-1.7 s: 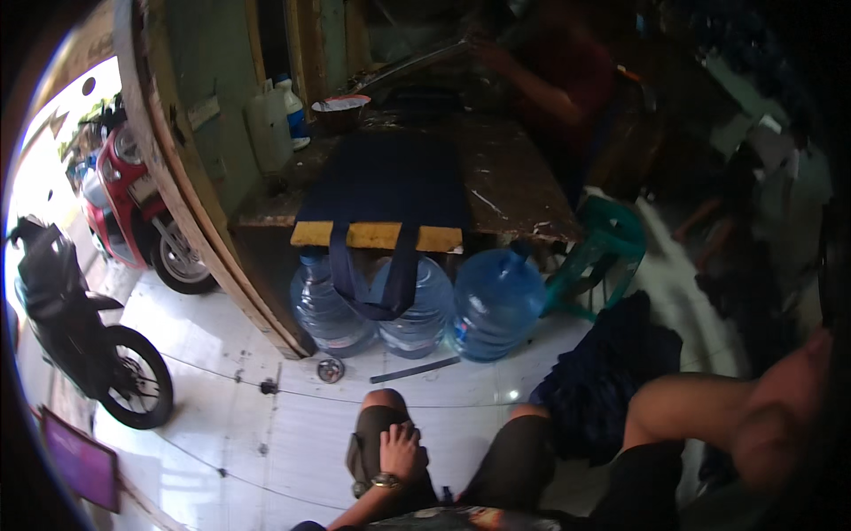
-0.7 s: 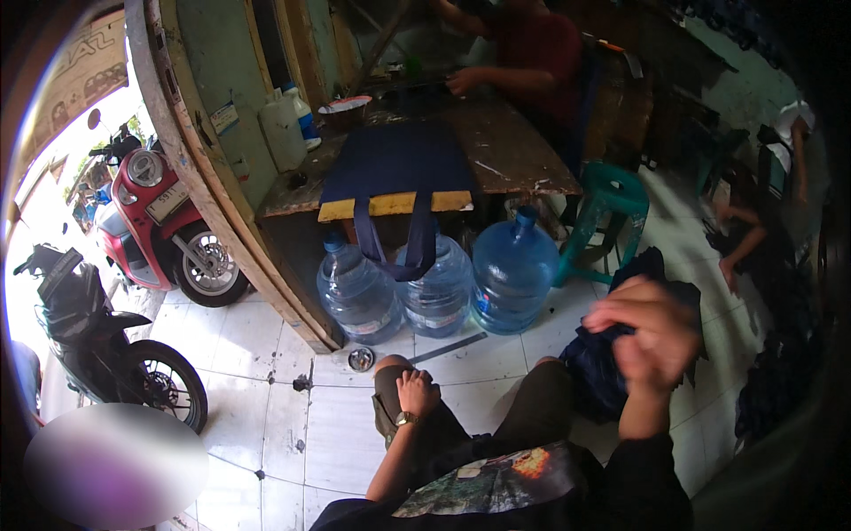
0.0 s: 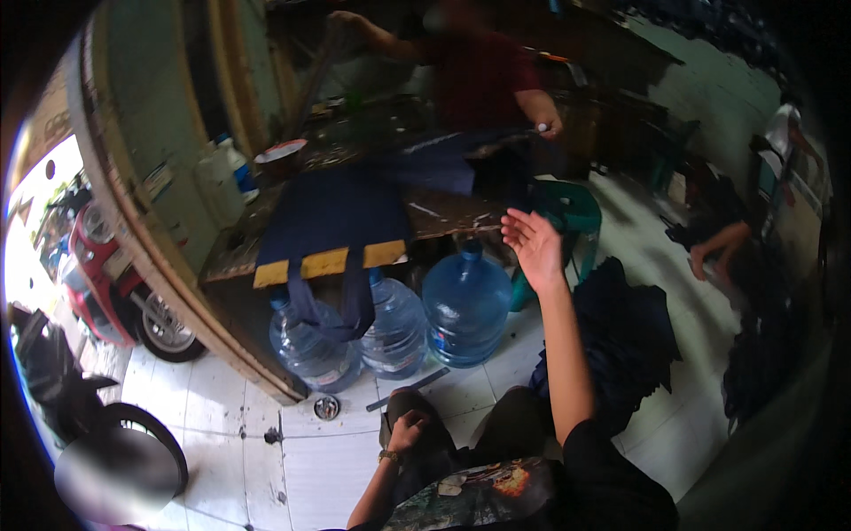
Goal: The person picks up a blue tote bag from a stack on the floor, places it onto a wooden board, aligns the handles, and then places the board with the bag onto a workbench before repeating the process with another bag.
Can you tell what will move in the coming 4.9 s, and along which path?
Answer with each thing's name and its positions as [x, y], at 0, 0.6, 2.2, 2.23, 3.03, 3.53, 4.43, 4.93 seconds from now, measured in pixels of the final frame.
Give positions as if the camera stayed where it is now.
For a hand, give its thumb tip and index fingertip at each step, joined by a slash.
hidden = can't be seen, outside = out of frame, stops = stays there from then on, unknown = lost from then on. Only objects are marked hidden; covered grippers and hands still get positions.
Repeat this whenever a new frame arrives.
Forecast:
brown wooden board with green markings: [512, 134] [581, 315] [734, 426] [733, 429] [679, 420] [652, 428] [589, 400] [572, 411]
navy tote bag: [439, 159] [515, 244] [663, 416] stops
navy tote bag: hidden hidden [648, 309] [649, 309] [663, 293] [637, 318] [619, 303] [606, 313]
left hand: [424, 420]/[426, 415] [495, 304]/[503, 298] [638, 345]/[634, 340] [640, 341]/[635, 337] [680, 308]/[674, 316] [598, 331]/[579, 336] [573, 308]/[568, 310] [534, 331]/[534, 327]
right hand: [534, 213]/[511, 211] [576, 321]/[571, 309] unknown

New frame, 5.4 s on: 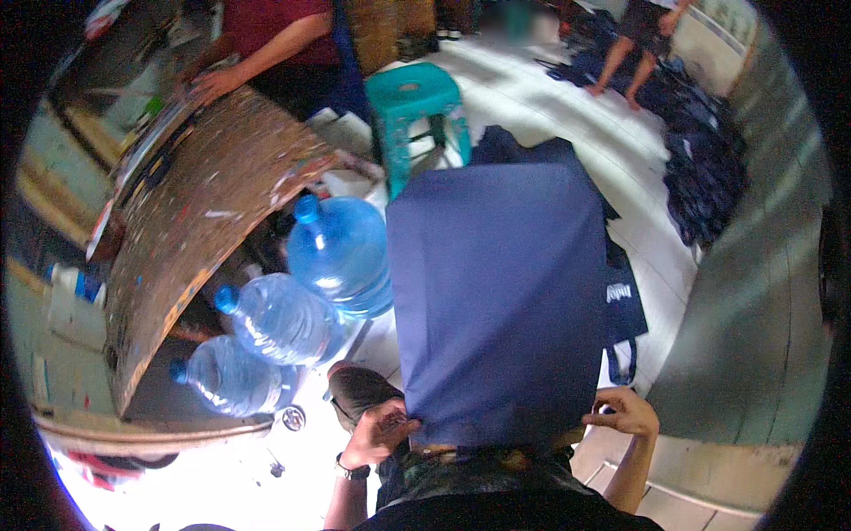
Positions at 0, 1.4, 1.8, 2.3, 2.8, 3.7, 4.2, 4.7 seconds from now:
brown wooden board with green markings: [495, 445] [207, 303] stops
yellow wooden board: hidden hidden [298, 85] [578, 243] [638, 189] [638, 317] [610, 324] [605, 299]
navy tote bag: hidden hidden [206, 149] [457, 152] [398, 85] [450, 84] stops
navy tote bag: [499, 299] [169, 250] [183, 236] stops
left hand: [410, 427]/[409, 414] [179, 372]/[154, 332] [283, 427]/[271, 403] [446, 229]/[450, 221] [396, 102]/[400, 104] [600, 186]/[585, 193] [595, 185]/[582, 197] [580, 197]/[570, 205]
right hand: [583, 421]/[585, 412] [236, 373]/[224, 328] [330, 63]/[301, 108] [553, 277]/[550, 260] [707, 294]/[700, 288] [734, 376]/[725, 370] [697, 389]/[692, 386] [685, 353]/[675, 349]

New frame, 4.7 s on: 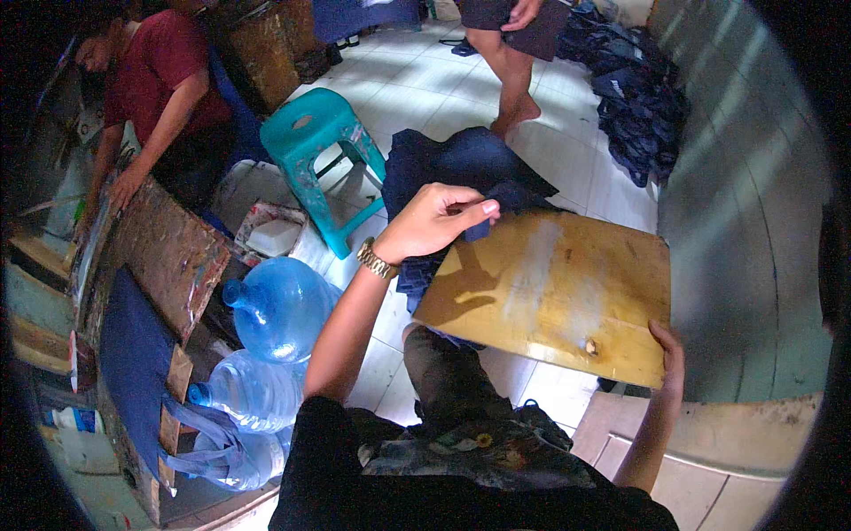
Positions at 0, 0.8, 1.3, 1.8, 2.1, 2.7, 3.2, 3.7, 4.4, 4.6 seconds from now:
yellow wooden board: [552, 292] [568, 280] [563, 273] [488, 318] [456, 370] [439, 458] [181, 427] [177, 412] stops
navy tote bag: [465, 173] [467, 183] [459, 181] [451, 191] [426, 225] [337, 308] [126, 368] [138, 356] stops
left hand: [485, 201]/[479, 209] [430, 230]/[431, 231] [430, 225]/[433, 226] [393, 237]/[392, 235] [352, 295]/[351, 285] [333, 468]/[326, 466] [144, 475]/[142, 462] [152, 486]/[132, 476] [407, 408]/[405, 407] [401, 432]/[399, 431]
right hand: [658, 326]/[646, 321] [638, 322]/[629, 317] [617, 320]/[610, 313] [591, 314]/[585, 322] [519, 253]/[522, 255] [506, 391]/[500, 373] [158, 332]/[167, 324] [198, 411]/[181, 381] [559, 304]/[564, 300] [552, 316]/[563, 305]

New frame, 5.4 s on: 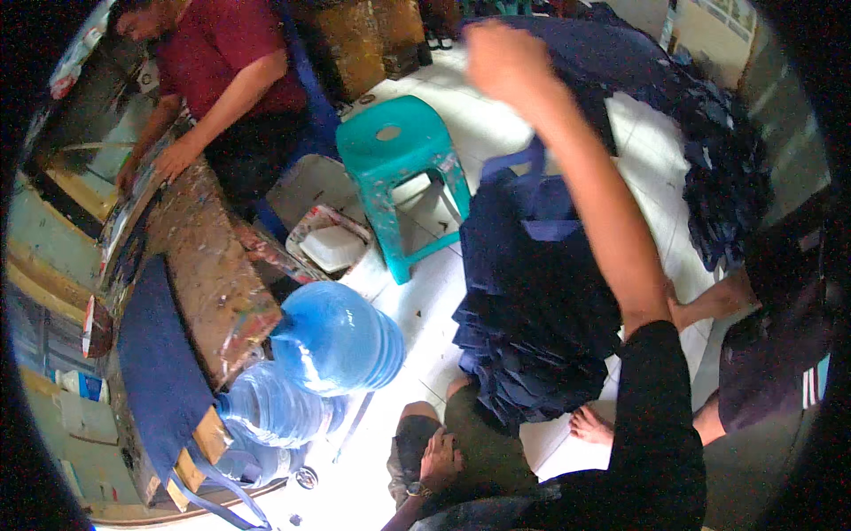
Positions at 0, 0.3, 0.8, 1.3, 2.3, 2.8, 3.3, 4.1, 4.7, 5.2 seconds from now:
brown wooden board with green markings: [263, 324] [263, 324] [263, 324] [263, 324] [263, 324] [263, 324] [263, 324] [563, 521] [589, 458] [560, 426]
navy tote bag: [572, 66] [419, 112] [398, 129] [457, 59] hidden hidden hidden hidden hidden hidden
navy tote bag: [129, 245] [129, 245] [129, 245] [129, 245] [129, 245] [129, 245] [129, 245] [432, 383] [585, 370] [397, 142]
stack of navy tote bags: [532, 299] [532, 299] [532, 299] [541, 290] [529, 335] [488, 347] [494, 337] [473, 363] [454, 387] [454, 387]
left hand: [459, 451]/[451, 436] [443, 418]/[434, 400] [424, 424]/[421, 413] [452, 282]/[454, 288] [456, 324]/[456, 327] [442, 355]/[441, 357] [411, 383]/[412, 383] [395, 524]/[398, 499] [494, 339]/[496, 312] [344, 159]/[339, 162]
right hand: [483, 60]/[482, 52] [362, 140]/[364, 137] [400, 193]/[421, 180] [638, 264]/[653, 275] [638, 292]/[644, 299] [644, 298]/[648, 304] [582, 258]/[578, 259] [499, 523]/[496, 517] [547, 478]/[546, 462] [572, 511]/[579, 488]

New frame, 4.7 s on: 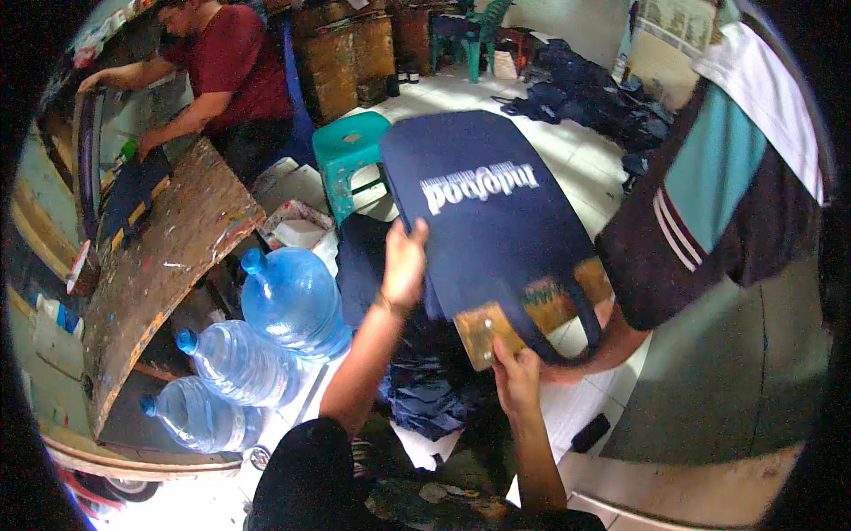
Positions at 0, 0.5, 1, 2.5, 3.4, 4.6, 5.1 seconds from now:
brown wooden board with green markings: [529, 316] [492, 280] [566, 289] [504, 364] [433, 414] [414, 496] [184, 356]
navy tote bag: [481, 206] [347, 142] stops
navy tote bag: hidden hidden [381, 258] [403, 266] [398, 288] [376, 348] [143, 281]
left hand: [420, 220]/[420, 209] [308, 152]/[303, 157] [444, 326]/[447, 313] [366, 331]/[366, 337] [334, 348]/[335, 342] [310, 479]/[309, 472] [117, 396]/[110, 379]
right hand: [497, 342]/[493, 334] [544, 397]/[543, 385] [643, 416]/[652, 400] [564, 412]/[561, 407] [474, 316]/[489, 293] [515, 450]/[512, 441] [212, 258]/[231, 259]

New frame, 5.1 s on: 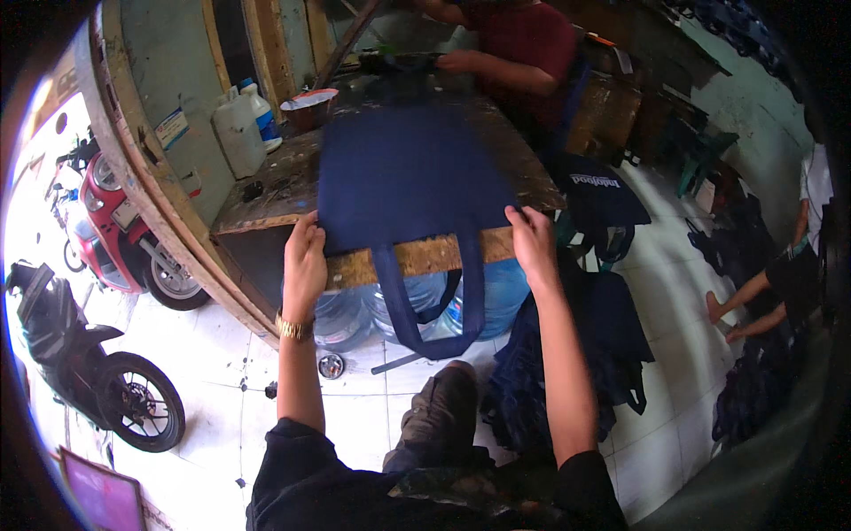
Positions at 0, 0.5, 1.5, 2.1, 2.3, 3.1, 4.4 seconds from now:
brown wooden board with green markings: [425, 255] [416, 237] [416, 237] [416, 237] [416, 237] hidden hidden
yellow wooden board: hidden hidden [704, 457] [710, 492] [697, 486] [655, 473] [593, 414]
navy tote bag: hidden [423, 79] [734, 357] [652, 401] [661, 389] stops
navy tote bag: hidden hidden hidden hidden hidden [631, 313] [588, 315]
left hand: [321, 229]/[322, 212] [344, 258]/[340, 236] [689, 366]/[691, 364] [664, 372]/[658, 372] [661, 382]/[660, 364] [633, 334]/[618, 326] [541, 327]/[531, 332]
right hand: [507, 211]/[513, 222] [534, 173]/[511, 179] [676, 486]/[681, 482] outside outside outside [640, 465]/[637, 461]

